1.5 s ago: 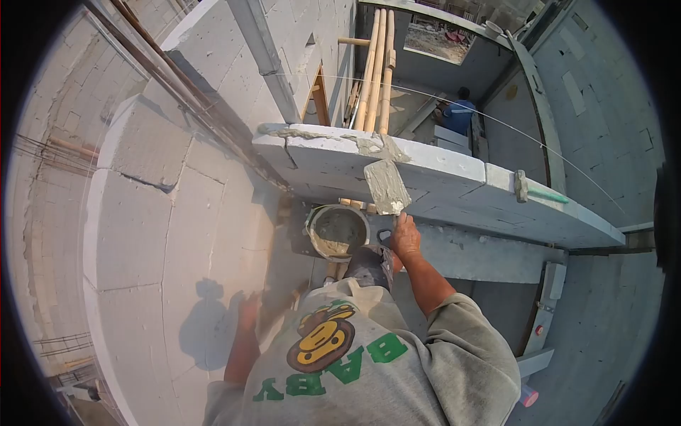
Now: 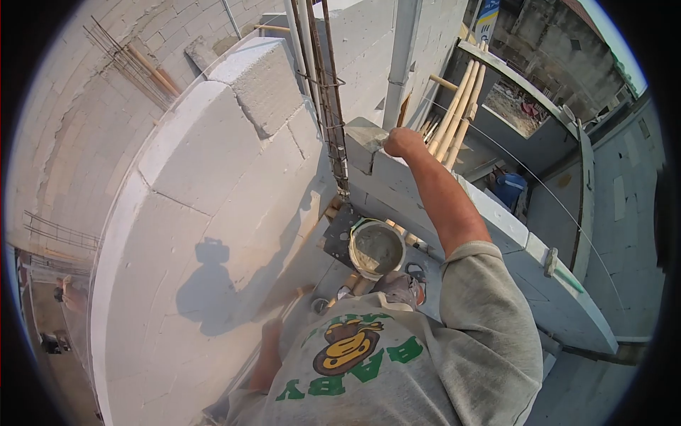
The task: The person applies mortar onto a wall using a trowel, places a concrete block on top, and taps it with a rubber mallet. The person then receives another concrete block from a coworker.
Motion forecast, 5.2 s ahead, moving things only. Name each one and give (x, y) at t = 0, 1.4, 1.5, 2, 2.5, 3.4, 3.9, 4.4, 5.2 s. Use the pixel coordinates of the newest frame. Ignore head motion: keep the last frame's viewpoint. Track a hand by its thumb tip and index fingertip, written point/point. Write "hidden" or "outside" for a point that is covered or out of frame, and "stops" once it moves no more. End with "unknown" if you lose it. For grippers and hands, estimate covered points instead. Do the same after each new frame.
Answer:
metal trowel with wooden handle: (372, 136) (463, 197) (454, 191) (486, 219) (484, 249) (477, 241) (391, 250) (374, 237) (379, 253)
left hand: (281, 321)/(279, 318) (295, 289)/(293, 290) (299, 289)/(297, 289) (307, 293)/(304, 292) (307, 277)/(306, 276) (310, 283)/(309, 281) (305, 312)/(303, 315) (334, 311)/(332, 315) (350, 312)/(347, 315)
right hand: (387, 143)/(394, 140) (473, 216)/(480, 217) (466, 209)/(471, 211) (496, 239)/(498, 235) (484, 268)/(492, 271) (473, 259)/(480, 266) (407, 261)/(413, 258) (379, 246)/(381, 244) (395, 253)/(392, 252)

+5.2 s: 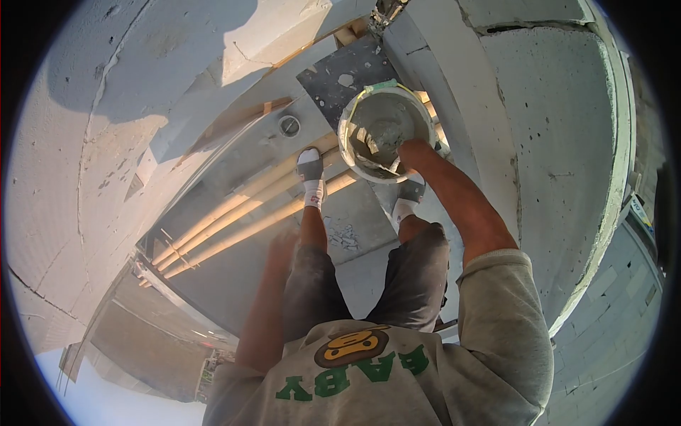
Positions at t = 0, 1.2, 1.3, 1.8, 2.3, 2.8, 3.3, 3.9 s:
metal trowel with wooden handle: (389, 149) (405, 164) (424, 186) (532, 352) (548, 351) (518, 363) (575, 342) (642, 270)
left hand: (298, 236)/(293, 227) (300, 235)/(295, 225) (298, 229)/(292, 217) (292, 173)/(292, 157) (256, 187)/(263, 171) (238, 182)/(246, 175) (222, 169)/(226, 163) (200, 186)/(204, 183)
right hand: (413, 168)/(409, 161) (421, 200)/(421, 189) (438, 227)/(439, 213) (500, 379)/(504, 367) (515, 371)/(523, 375) (484, 383)/(495, 376) (539, 363)/(542, 346) (562, 350)/(576, 303)

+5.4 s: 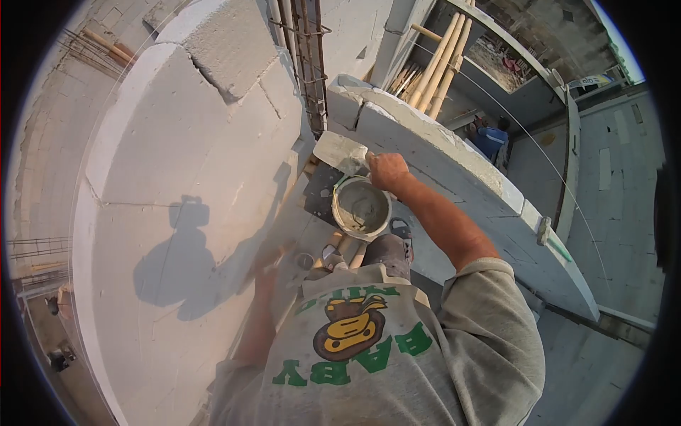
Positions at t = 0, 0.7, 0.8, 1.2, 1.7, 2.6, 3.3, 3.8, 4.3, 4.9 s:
metal trowel with wooden handle: (346, 155) (370, 210) (365, 217) (353, 219) (366, 204) (376, 96) (385, 109) (360, 94) (407, 125) (478, 195)
left hand: (274, 270)/(269, 268) (314, 288)/(310, 289) (315, 293)/(312, 296) (314, 285)/(309, 286) (318, 282)/(314, 284) (286, 286)/(282, 287) (272, 274)/(272, 273) (272, 295)/(271, 290) (268, 271)/(266, 271) (280, 276)/(279, 264)
right hand: (375, 172)/(374, 163) (380, 227)/(380, 222) (374, 237)/(374, 232) (353, 235)/(358, 230) (375, 223)/(373, 220) (397, 130)/(399, 115) (400, 137)/(408, 129) (380, 97)/(384, 100) (427, 142)/(429, 141) (485, 213)/(487, 217)

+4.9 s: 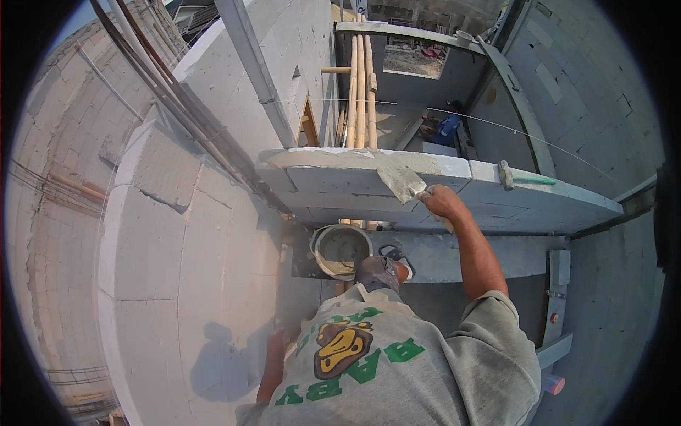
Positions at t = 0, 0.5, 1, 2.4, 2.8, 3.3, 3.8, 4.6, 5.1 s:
metal trowel with wooden handle: (406, 185) (431, 173) (418, 224) (391, 147) (382, 157) (359, 170) (372, 176) (317, 186) (344, 265)
left hand: (289, 337)/(285, 327) (277, 314)/(279, 316) (288, 311)/(287, 313) (299, 314)/(300, 317) (294, 320)/(295, 323) (288, 327)/(289, 328) (291, 310)/(290, 310) (285, 344)/(285, 345) (288, 327)/(286, 326)
right hand: (420, 197)/(429, 199) (436, 182)/(440, 191) (425, 236)/(431, 241) (400, 167)/(402, 165) (381, 176)/(384, 182) (357, 186)/(363, 196) (363, 211)/(373, 206) (310, 208)/(318, 202) (340, 276)/(346, 278)

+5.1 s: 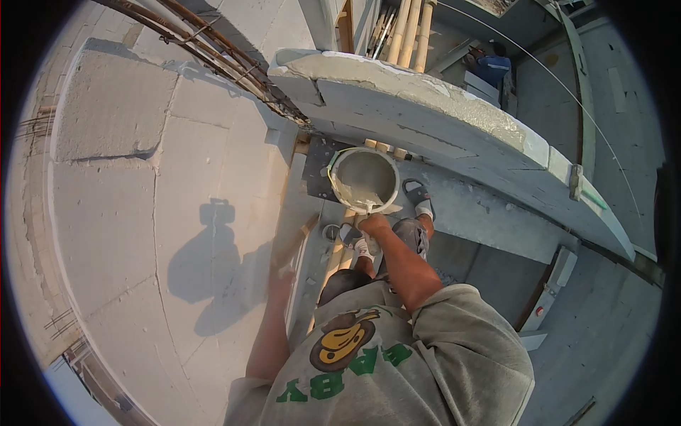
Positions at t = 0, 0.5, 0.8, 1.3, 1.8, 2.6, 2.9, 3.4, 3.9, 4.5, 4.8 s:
left hand: (289, 272)/(287, 269) (287, 280)/(283, 278) (301, 251)/(295, 247) (458, 203)/(448, 190) (555, 196)/(564, 172) (593, 219)/(587, 203) (605, 238)/(601, 227) (616, 273)/(614, 266) (623, 277)/(618, 274) (615, 277)/(612, 275) (613, 282)/(612, 281)
right hand: (361, 226)/(367, 226) (366, 213)/(371, 214) (428, 224)/(432, 225) (508, 262)/(505, 269) (569, 259)/(564, 261) (557, 284)/(550, 289) (539, 306)/(530, 312) (561, 326)/(552, 329) (563, 328)/(556, 331) (567, 325)/(564, 325) (573, 338)/(570, 337)

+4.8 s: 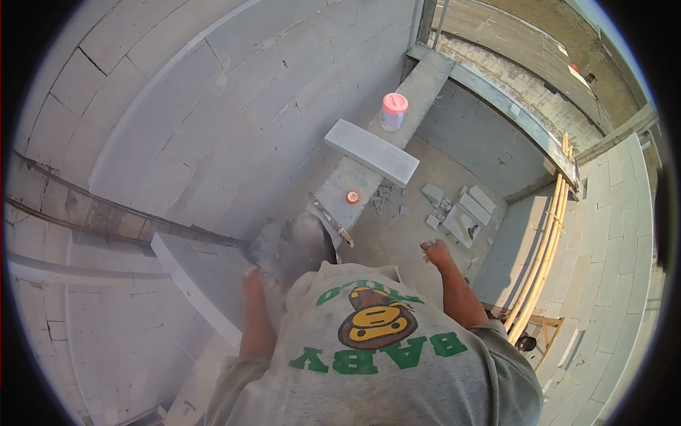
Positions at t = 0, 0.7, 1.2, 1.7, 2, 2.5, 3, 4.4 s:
long light-grey concrete block: (371, 151) (371, 151) (374, 155) (375, 153) (372, 151) (378, 152) (393, 181) outside
left hand: (255, 268)/(255, 266) (309, 146)/(309, 141) (338, 128)/(326, 127) (345, 117)/(332, 121) (347, 111)/(335, 113) (322, 137)/(312, 139) (348, 124)/(342, 126) (450, 414)/(429, 411)
right hand: (420, 246)/(424, 249) (403, 245)/(402, 256) (411, 170)/(415, 180) (411, 163)/(406, 173) (412, 174)/(413, 185) (375, 140)/(378, 134) (388, 172)/(402, 160) outside

